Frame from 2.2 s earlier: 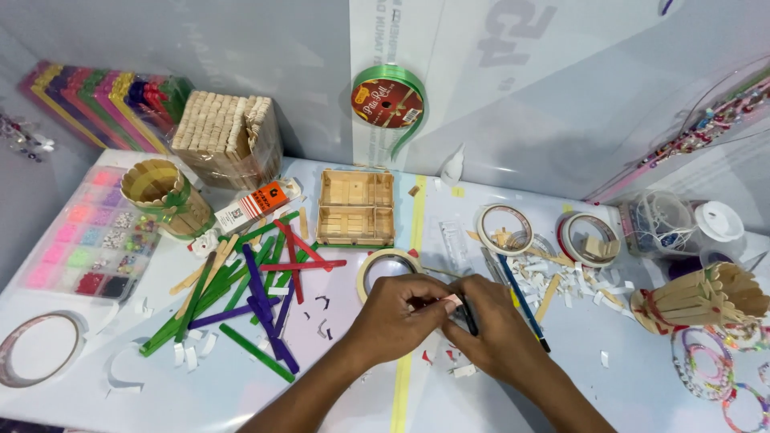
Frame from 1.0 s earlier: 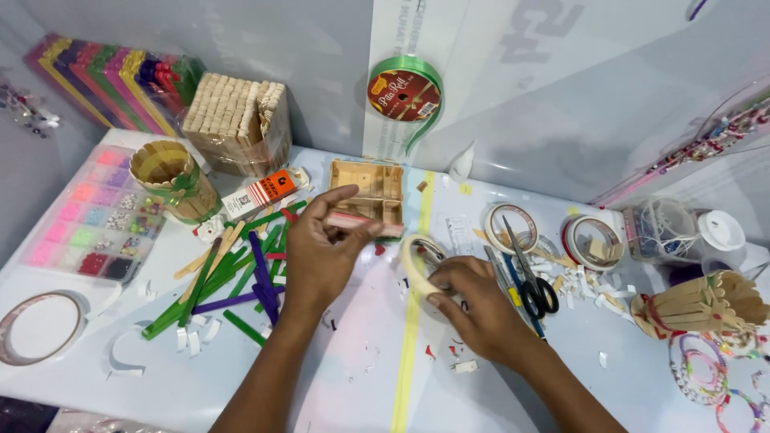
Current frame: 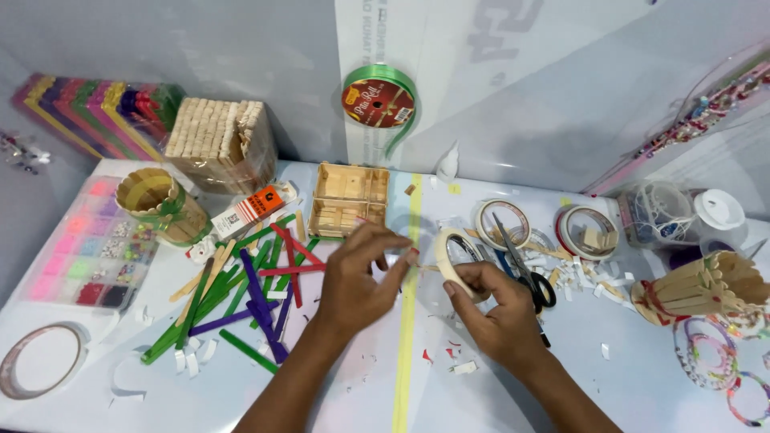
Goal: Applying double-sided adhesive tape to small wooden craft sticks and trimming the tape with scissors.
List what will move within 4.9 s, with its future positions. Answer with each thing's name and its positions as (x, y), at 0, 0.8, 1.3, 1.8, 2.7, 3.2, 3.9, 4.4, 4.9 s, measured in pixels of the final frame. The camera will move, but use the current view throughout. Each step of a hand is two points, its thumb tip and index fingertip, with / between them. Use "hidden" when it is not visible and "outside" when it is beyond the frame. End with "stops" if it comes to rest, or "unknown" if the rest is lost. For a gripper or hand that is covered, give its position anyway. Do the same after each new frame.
cream adhesive tape roll: (461, 263) (473, 285) (492, 286) (494, 292) (480, 306) (460, 315) (455, 311) stops
taped red craft stick piece: (395, 251) (394, 252) (393, 252) (393, 250) (418, 265) (426, 267) (423, 267) (427, 269) (421, 267)
left hand: (414, 256)/(413, 242) (435, 285)/(434, 291) (367, 243)/(365, 240) (375, 253)/(362, 245) (398, 253)/(399, 244) (416, 272)/(415, 246) (418, 274)/(419, 249) (424, 275)/(425, 249) (411, 264)/(413, 237)
right hand: (451, 287)/(451, 278) (453, 294)/(467, 264) (479, 284)/(475, 274) (476, 290)/(473, 286) (456, 290)/(459, 296) (444, 275)/(443, 282) (438, 270)/(438, 278) (435, 275)/(437, 281) (432, 278)/(431, 276)

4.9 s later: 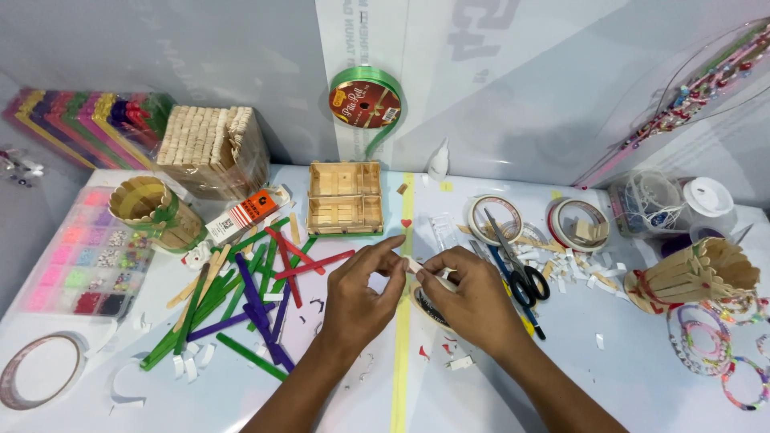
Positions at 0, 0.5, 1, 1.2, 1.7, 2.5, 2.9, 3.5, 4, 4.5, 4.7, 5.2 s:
cream adhesive tape roll: (440, 303) (434, 289) (451, 279) (456, 279) (458, 284) (457, 288) (456, 287) (455, 287) (447, 291) (445, 294) (445, 293) (457, 261)
taped red craft stick piece: (411, 265) (397, 261) (390, 262) (398, 263) (403, 263) (403, 262) (402, 263) (401, 262) (399, 254) (401, 266) (402, 265) (392, 286)
left hand: (401, 262)/(402, 235) (379, 249)/(373, 220) (364, 249)/(358, 229) (370, 249)/(363, 236) (374, 249)/(366, 236) (375, 248)/(366, 247) (374, 248)/(363, 257) (372, 248)/(360, 261) (425, 278)/(386, 222) (372, 244)/(346, 212) (374, 243)/(344, 210) (381, 247)/(400, 280)

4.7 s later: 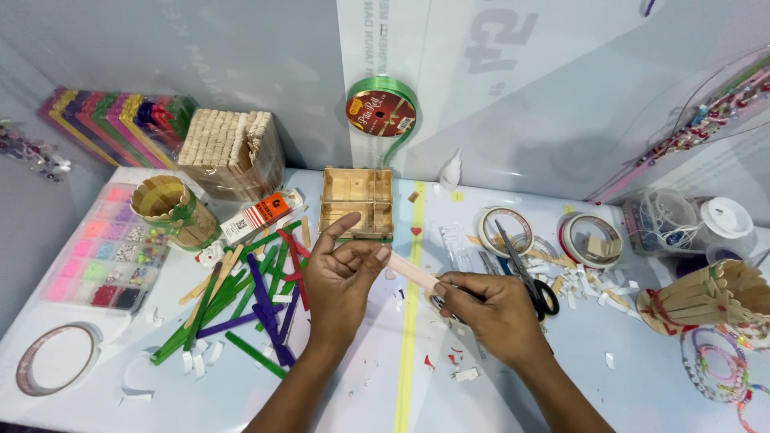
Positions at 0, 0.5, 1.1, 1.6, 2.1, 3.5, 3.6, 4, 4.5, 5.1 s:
black-handled scissors: (527, 273) (527, 273) (527, 273) (527, 273) (527, 273) (521, 248) (503, 247) (440, 243) (439, 247) (473, 237)
cream adhesive tape roll: (455, 302) (469, 271) (447, 255) (428, 262) (439, 262) (426, 267) (428, 266) (428, 271) (425, 269) (436, 259)
taped red craft stick piece: (413, 272) (403, 293) (405, 323) (408, 301) (413, 286) (405, 288) (405, 288) (409, 294) (411, 290) (406, 295)
left hand: (386, 249)/(358, 215) (393, 253)/(411, 287) (430, 305)/(436, 313) (426, 289)/(434, 293) (419, 283)/(423, 287) (416, 284)/(420, 285) (417, 285)/(421, 285) (419, 293)/(424, 290) (417, 291)/(422, 290) (422, 285)/(425, 286)
right hand: (438, 290)/(431, 294) (444, 293)/(443, 285) (445, 296)/(436, 270) (427, 300)/(454, 235) (420, 299)/(457, 240) (510, 279)/(516, 257) (484, 274)/(495, 255) (417, 261)/(434, 256) (409, 256)/(422, 245) (436, 234)/(455, 238)

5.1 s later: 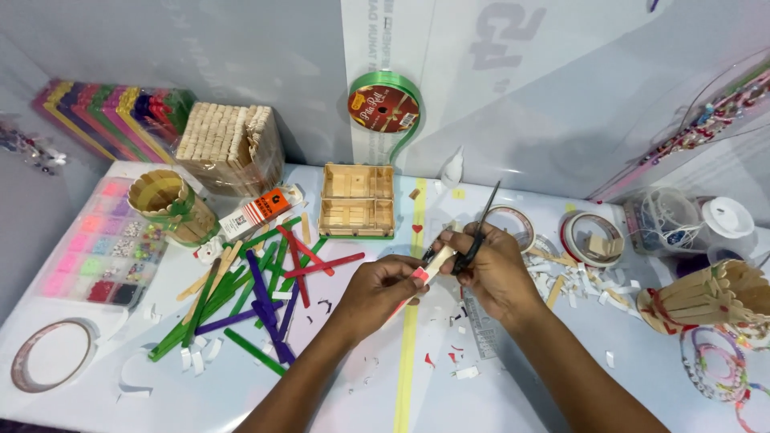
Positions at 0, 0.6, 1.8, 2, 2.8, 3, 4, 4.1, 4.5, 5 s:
black-handled scissors: (478, 235) (509, 266) (477, 327) (471, 324) (463, 317) (463, 317) (466, 317) (466, 316) (478, 313) (547, 276)
right hand: (439, 231)/(457, 235) (486, 289)/(486, 281) (480, 363)/(466, 356) (466, 356)/(458, 351) (455, 348)/(449, 341) (454, 348)/(449, 341) (457, 347)/(452, 340) (459, 348)/(452, 340) (479, 346)/(461, 344) (534, 304)/(555, 285)

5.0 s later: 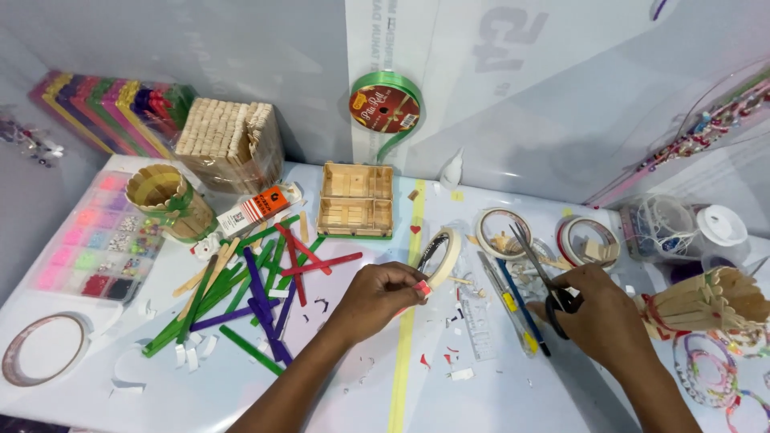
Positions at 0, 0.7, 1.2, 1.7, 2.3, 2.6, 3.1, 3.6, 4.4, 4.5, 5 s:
black-handled scissors: (545, 279) (523, 279) (535, 287) stops
cream adhesive tape roll: (438, 257) (448, 268) (481, 288) (518, 279) stops
taped red craft stick piece: (416, 295) (429, 304) (422, 327) (426, 299) (438, 293) (439, 294) (454, 288) (442, 293) (439, 287) (438, 287) (400, 262)
left hand: (424, 295)/(426, 296) (430, 310)/(432, 311) (440, 329)/(440, 327) (436, 292)/(441, 291) (439, 286)/(437, 288) (427, 281)/(427, 280) (427, 275)/(428, 276) (434, 286)/(430, 295) (427, 278)/(419, 297) (426, 278)/(422, 293) (410, 264)/(404, 281)
right hand: (531, 307)/(553, 288) (525, 282)/(523, 241) (503, 280)/(490, 259) (540, 260)/(548, 237) (444, 310)/(448, 319) (446, 310)/(446, 312) (465, 298)/(467, 304) (455, 302)/(456, 310) (459, 300)/(455, 300) (457, 299)/(455, 304) (461, 300)/(455, 298)

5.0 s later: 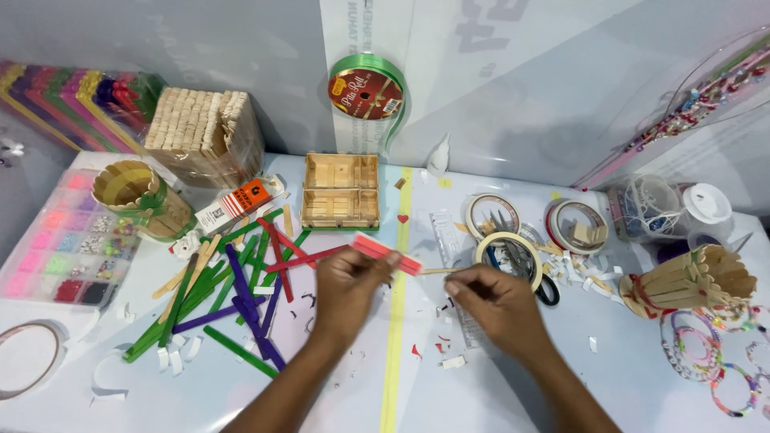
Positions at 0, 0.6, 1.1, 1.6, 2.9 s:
black-handled scissors: (527, 269) (528, 264) (565, 247) (435, 302) (407, 288)
taped red craft stick piece: (386, 254) (352, 231) (351, 232) (364, 245) (364, 247)
left hand: (397, 256)/(391, 273) (364, 231)/(358, 250) (359, 230)/(362, 244) (373, 243)/(377, 250) (373, 243)/(367, 278)
right hand: (450, 290)/(445, 288) (527, 298)/(536, 269) (573, 273)/(579, 238) (427, 327)/(417, 298) (396, 314)/(391, 289)

